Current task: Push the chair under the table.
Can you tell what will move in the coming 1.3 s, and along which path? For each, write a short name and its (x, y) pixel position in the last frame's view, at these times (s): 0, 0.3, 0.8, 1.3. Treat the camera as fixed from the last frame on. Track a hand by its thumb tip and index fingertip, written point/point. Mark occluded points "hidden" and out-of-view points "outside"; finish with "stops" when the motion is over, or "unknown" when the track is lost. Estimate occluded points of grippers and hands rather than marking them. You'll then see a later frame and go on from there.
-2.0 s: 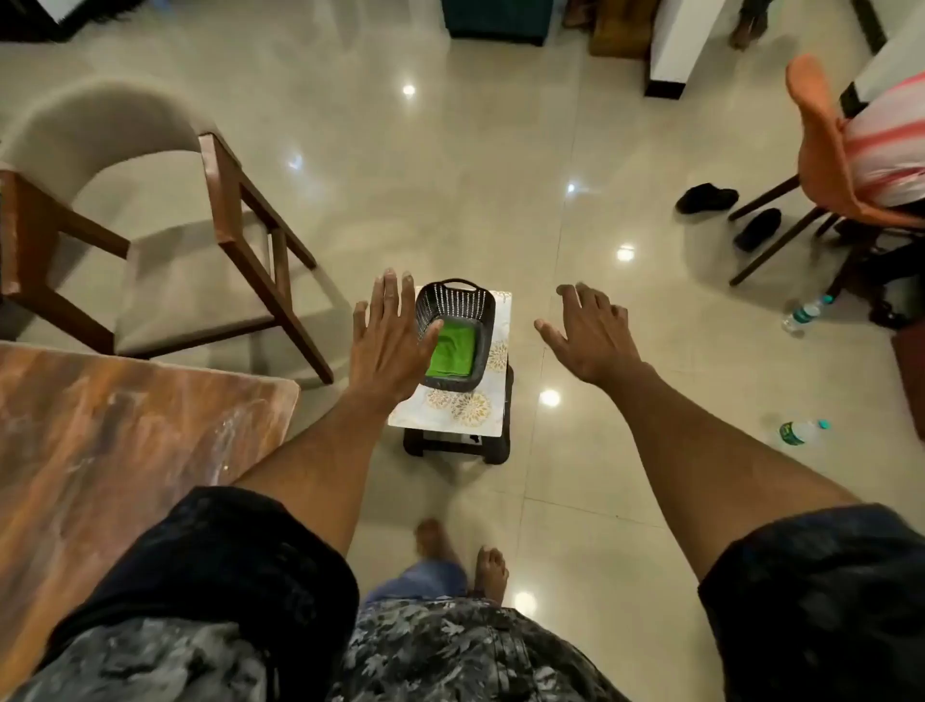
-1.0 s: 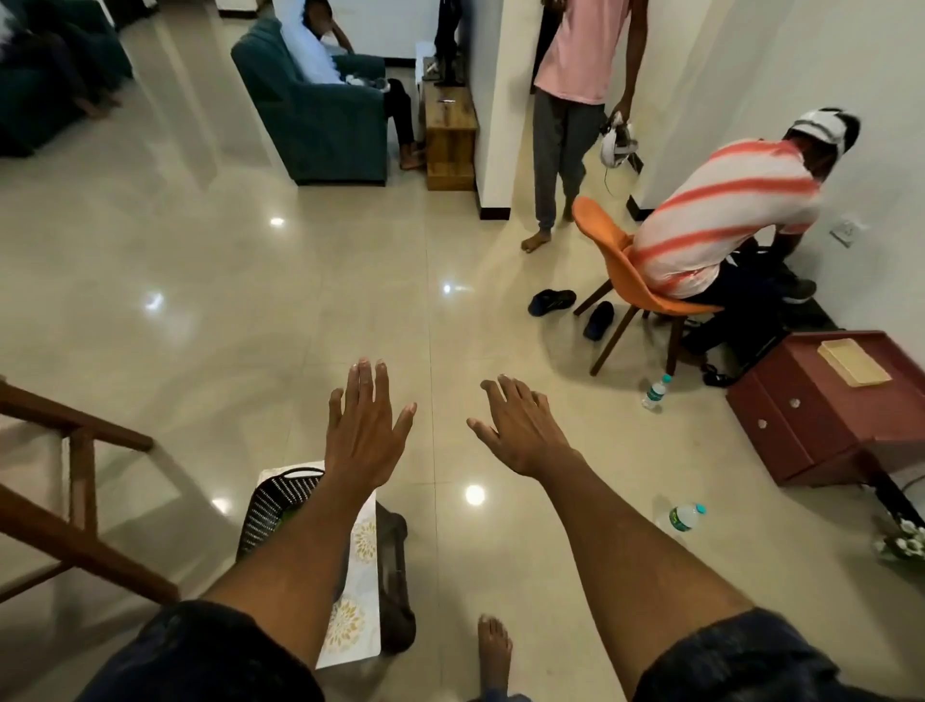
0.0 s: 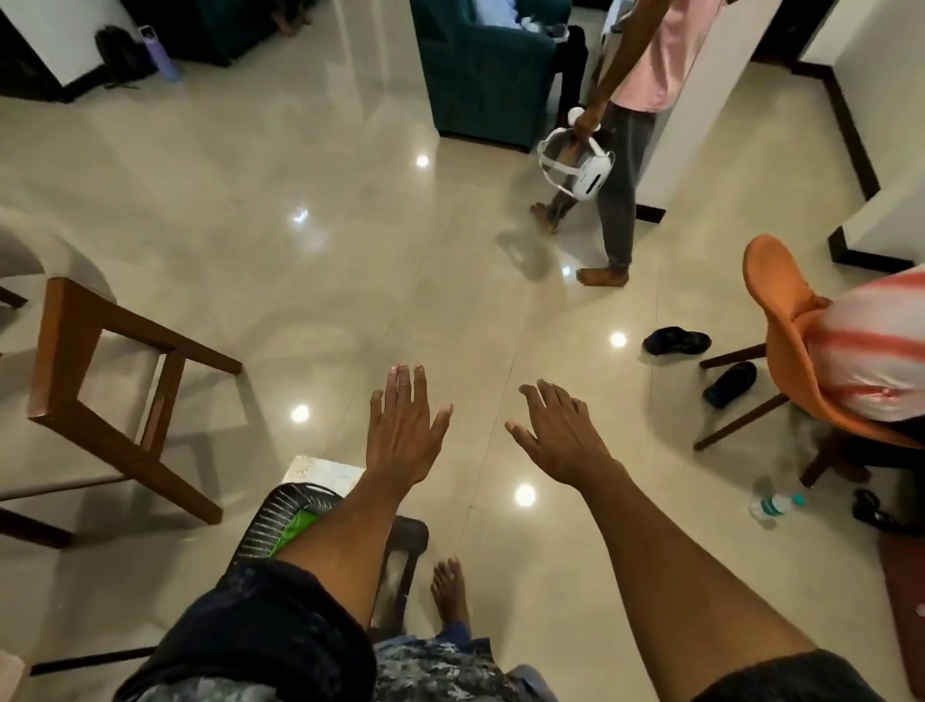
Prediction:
left hand: (444, 403)/(413, 367) (417, 352)/(384, 330) (359, 283)/(319, 270) (325, 279)/(281, 274)
right hand: (512, 420)/(525, 389) (479, 358)/(491, 338) (424, 280)/(424, 261) (376, 262)/(373, 252)

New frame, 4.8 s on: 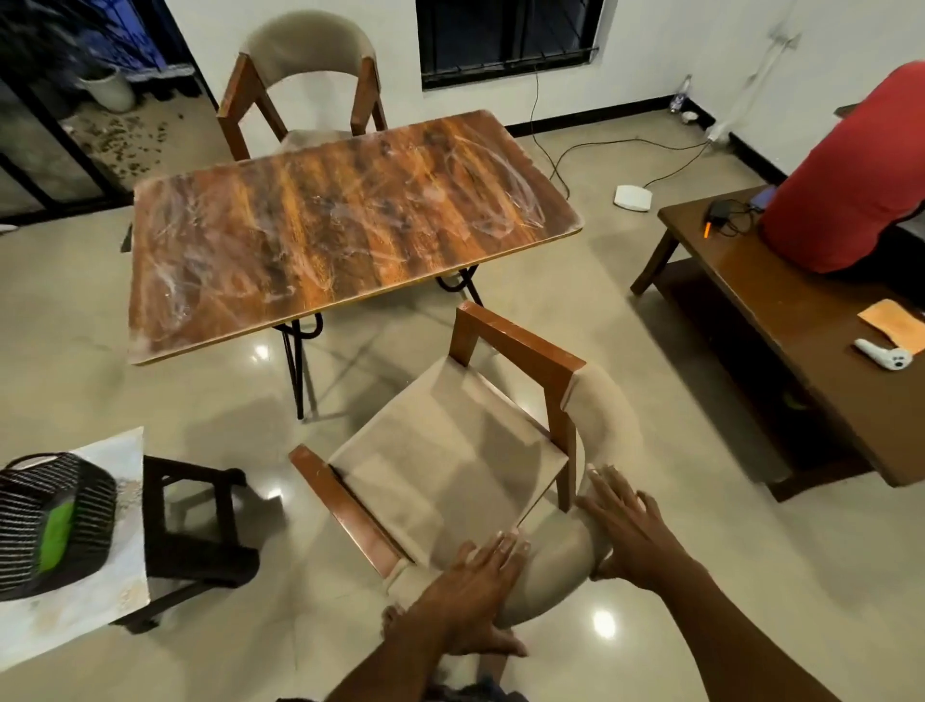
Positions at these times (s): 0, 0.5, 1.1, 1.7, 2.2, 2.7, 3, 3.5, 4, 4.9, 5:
wooden armchair with beige upholstery: (465, 470) (465, 470) (413, 430) (418, 434) (437, 425) (442, 422) (439, 419) (431, 402) (422, 395) (430, 389) (430, 389)
left hand: (523, 645)/(524, 538) (484, 595)/(511, 535) (345, 537)/(316, 483) (351, 511)/(301, 519) (383, 484)/(314, 487) (493, 537)/(430, 477) (474, 517)/(437, 445) (450, 501)/(412, 416) (442, 518)/(392, 426) (516, 262)/(465, 228) (540, 243)/(485, 213)
right hand: (587, 579)/(573, 494) (581, 592)/(584, 532) (437, 534)/(459, 491) (491, 507)/(483, 453) (531, 497)/(528, 432) (548, 472)/(540, 408) (542, 463)/(535, 406) (526, 443)/(523, 389) (517, 436)/(508, 386) (555, 265)/(573, 227) (575, 250)/(593, 213)

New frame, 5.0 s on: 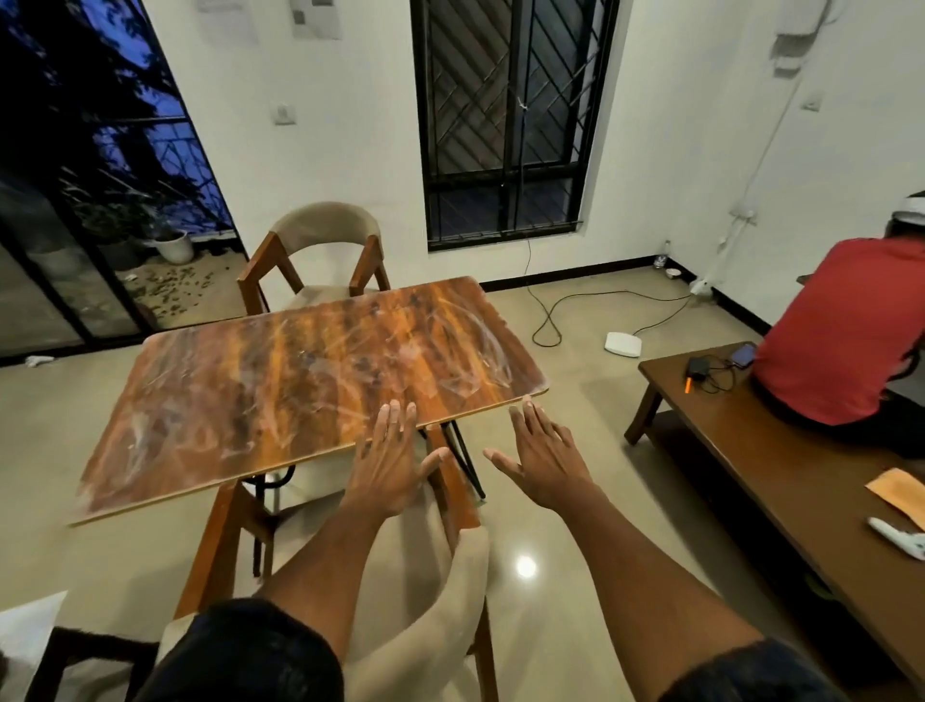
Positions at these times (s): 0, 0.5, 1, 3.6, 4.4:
left hand: (445, 445)/(408, 402) (543, 392)/(488, 364) (528, 371)/(528, 361) (519, 222)/(499, 232) (489, 199)/(463, 202)
right hand: (489, 446)/(516, 404) (578, 395)/(594, 359) (610, 363)/(613, 343) (554, 194)/(539, 201) (516, 181)/(506, 190)

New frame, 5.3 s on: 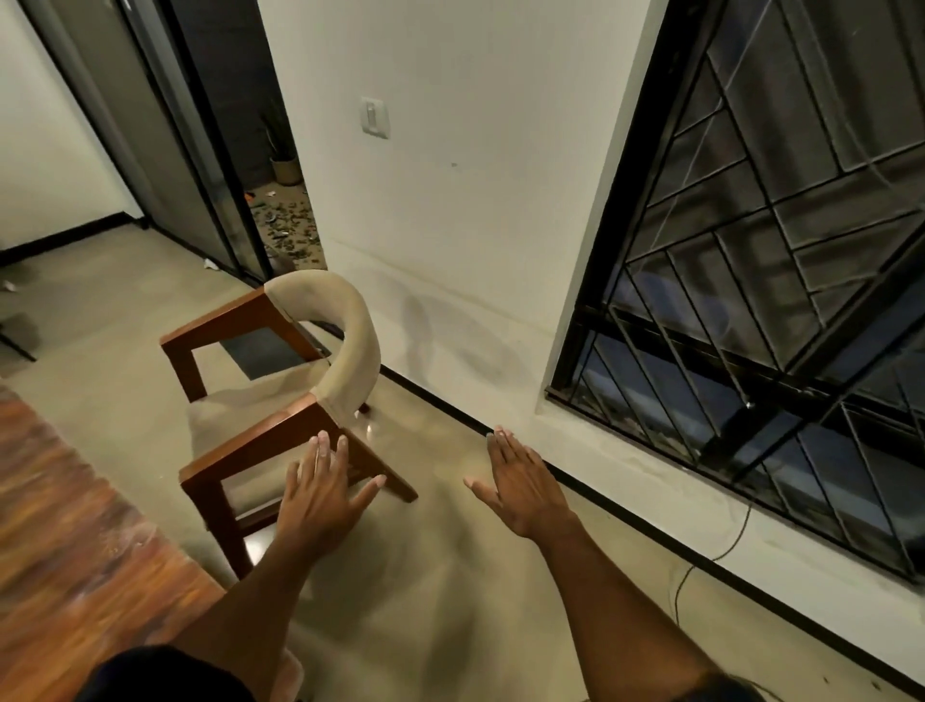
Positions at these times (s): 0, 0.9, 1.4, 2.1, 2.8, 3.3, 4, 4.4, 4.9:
wooden armchair with beige upholstery: (282, 412) (282, 412) (282, 412) (282, 412) (282, 412) (289, 396) (296, 390) (296, 387) (293, 375)
left hand: (379, 476)/(341, 433) (369, 387)/(337, 365) (361, 350)/(319, 352) (359, 329)/(316, 354) (338, 299)/(299, 331) (365, 307)/(340, 331) (368, 303)/(344, 328) (359, 305)/(335, 327) (354, 304)/(333, 327)
right hand: (472, 474)/(494, 429) (443, 367)/(461, 343) (427, 311)/(433, 303) (393, 299)/(385, 286) (358, 291)/(334, 274) (354, 291)/(313, 281) (297, 270)/(280, 266) (292, 295)/(268, 282) (289, 288)/(260, 273)

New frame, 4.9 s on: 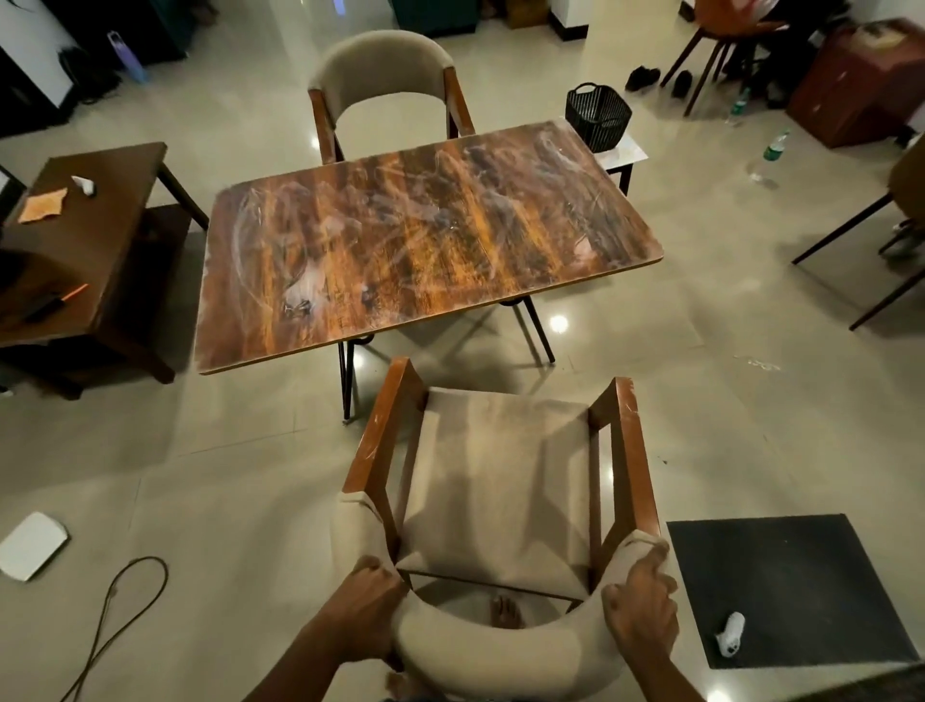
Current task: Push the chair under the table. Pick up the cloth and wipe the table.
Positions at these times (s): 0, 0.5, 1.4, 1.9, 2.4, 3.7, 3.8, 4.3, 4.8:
wooden armchair with beige upholstery: (499, 514) (482, 496) (478, 484) (477, 461) (479, 437) (478, 413) stops
left hand: (411, 644)/(414, 576) (446, 645)/(434, 576) (482, 666)/(445, 587) (478, 610)/(448, 544) (490, 543)/(453, 477) (520, 464)/(454, 406) (518, 398)/(451, 350) (545, 296)/(506, 244) (689, 254)/(660, 204)
right hand: (599, 579)/(665, 547) (596, 495)/(630, 453) (559, 607)/(568, 537) (568, 563)/(585, 499) (573, 503)/(585, 456) (566, 403)/(583, 377) (579, 341)/(588, 315) (697, 246)/(725, 227) (835, 241)/(858, 233)

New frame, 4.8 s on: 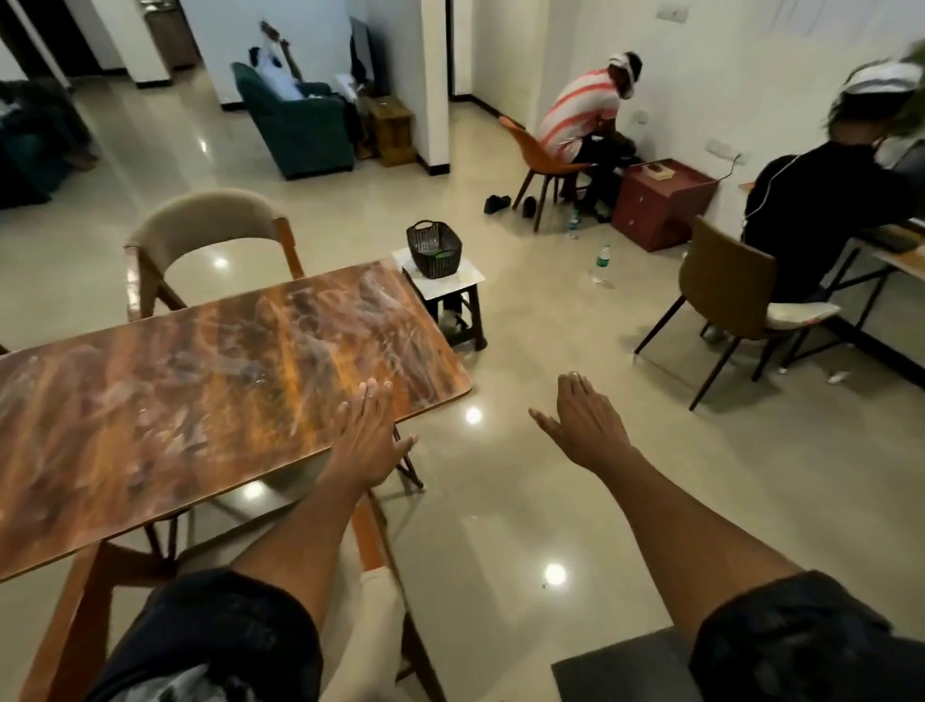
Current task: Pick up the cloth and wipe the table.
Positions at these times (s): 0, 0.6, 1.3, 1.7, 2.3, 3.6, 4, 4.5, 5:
left hand: (414, 429)/(384, 379) (475, 358)/(449, 320) (483, 298)/(460, 268) (500, 273)/(475, 248) (487, 267)/(462, 248) (448, 214)/(425, 205) (437, 213)/(414, 206) (424, 202)/(402, 196) (425, 202)/(405, 197)
right hand: (535, 407)/(568, 388) (570, 344)/(595, 326) (560, 286)/(579, 280) (568, 255)/(581, 251) (537, 245)/(548, 248) (473, 194)/(477, 193) (464, 198)/(468, 196) (450, 182)/(456, 182) (449, 182)/(455, 187)

